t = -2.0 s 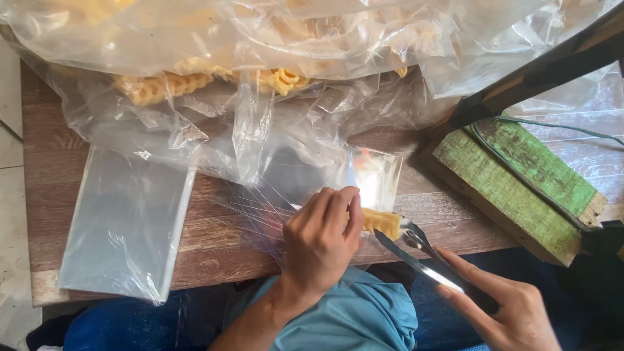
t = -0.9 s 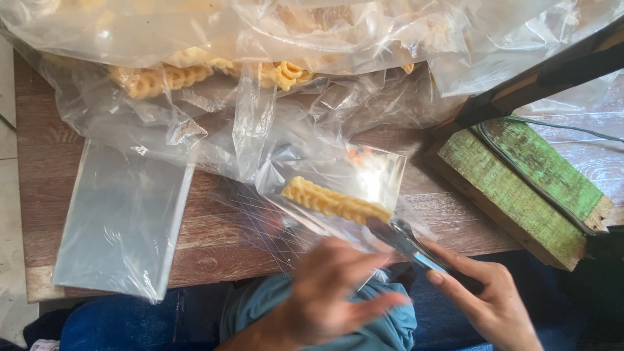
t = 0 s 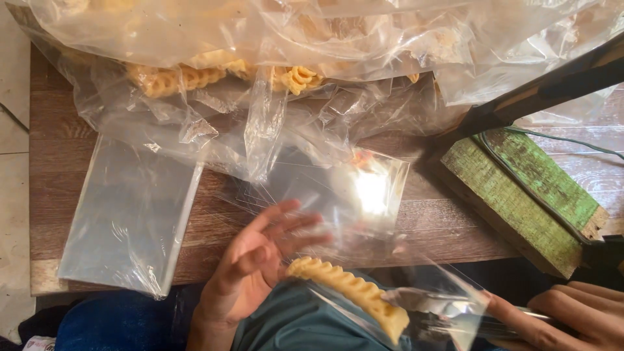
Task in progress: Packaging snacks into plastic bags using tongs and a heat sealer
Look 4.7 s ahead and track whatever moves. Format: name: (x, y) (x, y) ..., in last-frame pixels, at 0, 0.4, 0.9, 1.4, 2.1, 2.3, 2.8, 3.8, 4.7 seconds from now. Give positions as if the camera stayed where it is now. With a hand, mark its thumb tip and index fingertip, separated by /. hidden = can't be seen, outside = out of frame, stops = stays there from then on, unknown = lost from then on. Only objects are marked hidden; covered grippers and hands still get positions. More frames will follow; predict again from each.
metal tongs: (478, 317) (457, 278) (416, 112) (431, 136) (442, 169) (483, 219) (504, 299) (501, 275) (541, 252)
small clear plastic bag: (375, 288) (355, 241) (313, 229) (314, 229) (316, 225) (316, 224) (321, 227) (335, 254) (376, 242)
yellow lattice cracker: (349, 291) (313, 239) (270, 234) (269, 230) (270, 228) (269, 224) (280, 229) (307, 263) (353, 262)
pair of yellow lattice crackers: hidden hidden hidden (400, 96) (387, 114) (429, 167) (430, 259) (402, 245) (389, 225)
left hand: (270, 260)/(297, 200) (274, 230)/(272, 190) (227, 222)/(220, 179) (227, 215)/(218, 178) (228, 215)/(221, 180) (231, 214)/(221, 177) (244, 219)/(227, 182) (291, 258)/(274, 191) (320, 252)/(318, 197)
right hand: (505, 344)/(477, 306) (491, 288)/(483, 225) (400, 104)/(427, 67) (428, 155)/(444, 122) (446, 192)/(449, 159) (500, 244)/(488, 207) (537, 329)/(502, 274) (521, 303)/(493, 244) (594, 302)/(576, 220)

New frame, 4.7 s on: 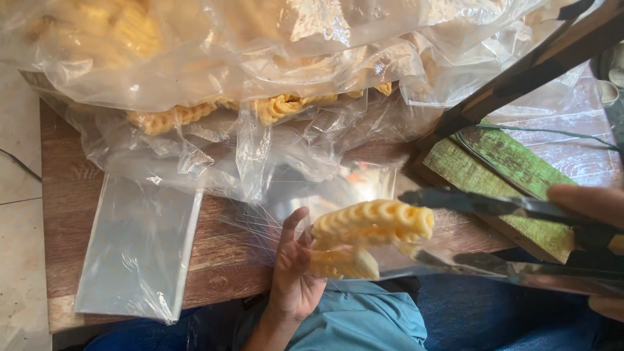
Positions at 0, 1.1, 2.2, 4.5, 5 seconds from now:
metal tongs: (522, 234) (474, 267) (429, 147) (498, 257) (503, 254)
small clear plastic bag: (361, 242) (343, 244) (298, 233) (347, 265) (343, 260)
yellow lattice cracker: (341, 263) (317, 273) (281, 262) (328, 286) (328, 286)
pair of yellow lattice crackers: (371, 224) (331, 236) (263, 234) (314, 257) (311, 256)
yellow lattice cracker: hidden hidden hidden (393, 244) (343, 229)
left hand: (308, 257)/(304, 206) (293, 264)/(291, 214) (247, 257)/(245, 213) (308, 278)/(308, 230) (302, 275)/(296, 237)
right hand: (576, 275)/(548, 199) (497, 292)/(469, 244) (431, 173)/(447, 124) (527, 286)/(492, 235) (540, 292)/(519, 223)

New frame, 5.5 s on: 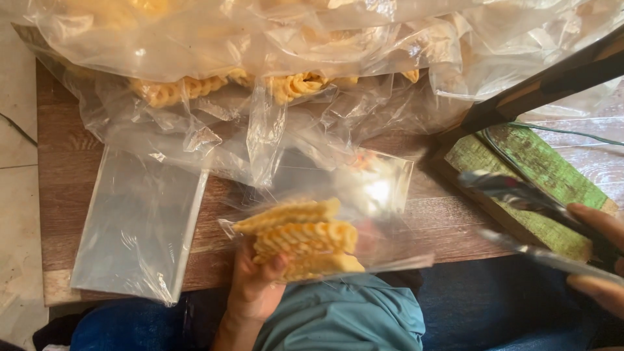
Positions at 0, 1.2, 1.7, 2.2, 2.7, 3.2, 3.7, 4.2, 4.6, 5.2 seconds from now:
metal tongs: (544, 226) (384, 173) stops
small clear plastic bag: (322, 234) (367, 236) (376, 247) (383, 247) (379, 236) (377, 238) (383, 228) (522, 251) outside outside
yellow lattice cracker: (322, 265) (391, 259) (413, 255) (414, 250) (408, 237) (408, 235) (416, 226) (553, 267) outside outside
pair of yellow lattice crackers: (304, 240) (362, 241) (376, 253) (376, 250) (372, 238) (373, 237) (380, 223) (515, 249) (622, 269) outside
yellow lattice cracker: (287, 214) (332, 227) (348, 246) (345, 249) (341, 239) (341, 236) (349, 218) (481, 238) (593, 250) outside
left hand: (286, 264)/(285, 224) (332, 284)/(325, 217) (346, 239)/(349, 219) (326, 234)/(309, 196) (332, 235)/(326, 208) (329, 218)/(323, 210) (340, 216)/(332, 194) (497, 212)/(495, 199) outside outside
right hand: (559, 281)/(555, 211) (448, 224)/(435, 192) (429, 244)/(411, 231) (453, 230)/(493, 206) (428, 232)/(444, 204) (438, 219)/(461, 208) (444, 219)/(472, 189) (590, 247)/(603, 242) outside outside

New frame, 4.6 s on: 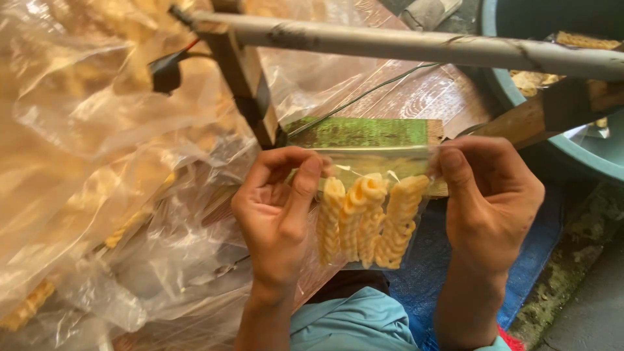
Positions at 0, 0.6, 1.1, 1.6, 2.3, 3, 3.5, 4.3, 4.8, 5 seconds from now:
small clear plastic bag: (372, 207) (407, 140) (408, 134) (406, 134) (398, 197) (304, 286) (296, 305) (399, 309) outside hidden
yellow lattice cracker: (401, 220) (439, 159) (442, 150) (439, 152) (431, 207) hidden hidden (424, 327) hidden hidden
pair of yellow lattice crackers: (362, 216) (395, 152) (395, 146) (395, 147) (391, 206) hidden hidden (393, 314) hidden hidden
yellow lattice cracker: (331, 219) (359, 153) (358, 146) (357, 146) (357, 212) hidden hidden (365, 304) hidden hidden
left hand: (317, 169)/(310, 156) (352, 82)/(348, 68) (348, 76)/(344, 61) (349, 71)/(347, 57) (346, 176)/(336, 157) (313, 300)/(302, 297) (296, 323)/(285, 320) (332, 291)/(340, 271) unknown
right hand: (444, 157)/(451, 148) (503, 88)/(513, 86) (510, 82)/(517, 76) (513, 82)/(522, 76) (482, 152)/(492, 147) (302, 313)/(312, 291) (308, 321)/(313, 306) (426, 281)/(421, 277) outside outside/(593, 155)

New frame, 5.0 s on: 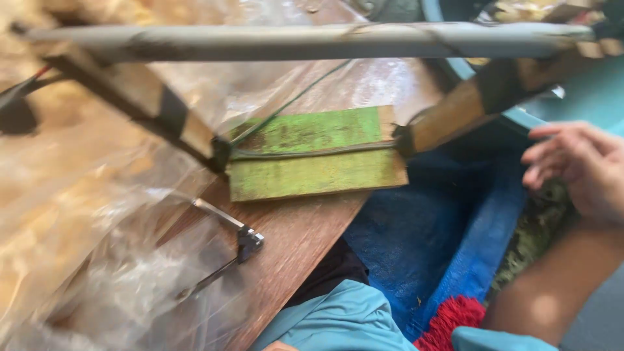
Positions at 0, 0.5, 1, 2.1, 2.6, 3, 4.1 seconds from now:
small clear plastic bag: hidden (183, 344) outside outside outside outside outside
right hand: (569, 137)/(540, 129) (254, 335)/(229, 329) (213, 342)/(171, 330) (222, 337)/(221, 340) outside/(217, 343) outside (213, 347)/(189, 344)

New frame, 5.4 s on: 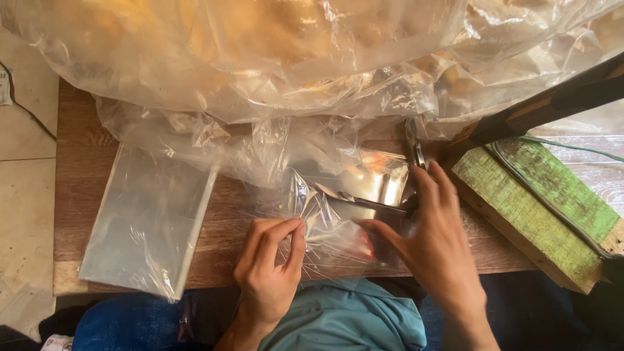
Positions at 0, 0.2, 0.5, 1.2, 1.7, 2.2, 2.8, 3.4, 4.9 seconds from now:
metal tongs: (392, 185) (386, 174) (442, 204) (296, 123) (307, 112) (432, 167) (461, 299) (457, 284) (416, 266)
small clear plastic bag: (322, 226) (326, 224) (321, 221) (326, 235) (327, 237) (325, 228) (324, 225) (318, 217) (351, 232)
yellow lattice cracker: hidden hidden hidden hidden hidden (341, 129) (384, 260) (383, 243) (332, 232)
left hand: (303, 229)/(299, 220) (301, 228)/(296, 219) (302, 226)/(294, 215) (311, 238)/(297, 222) (314, 238)/(301, 226) (302, 227)/(299, 212) (328, 222)/(324, 209) (337, 212)/(340, 198) (364, 265)/(370, 243)
right hand: (364, 228)/(417, 167) (356, 210)/(427, 135) (429, 243)/(468, 181) (289, 126)/(297, 109) (296, 113)/(308, 100) (442, 194)/(440, 146) (476, 326)/(464, 288) (471, 310)/(460, 282) (431, 303)/(423, 287)

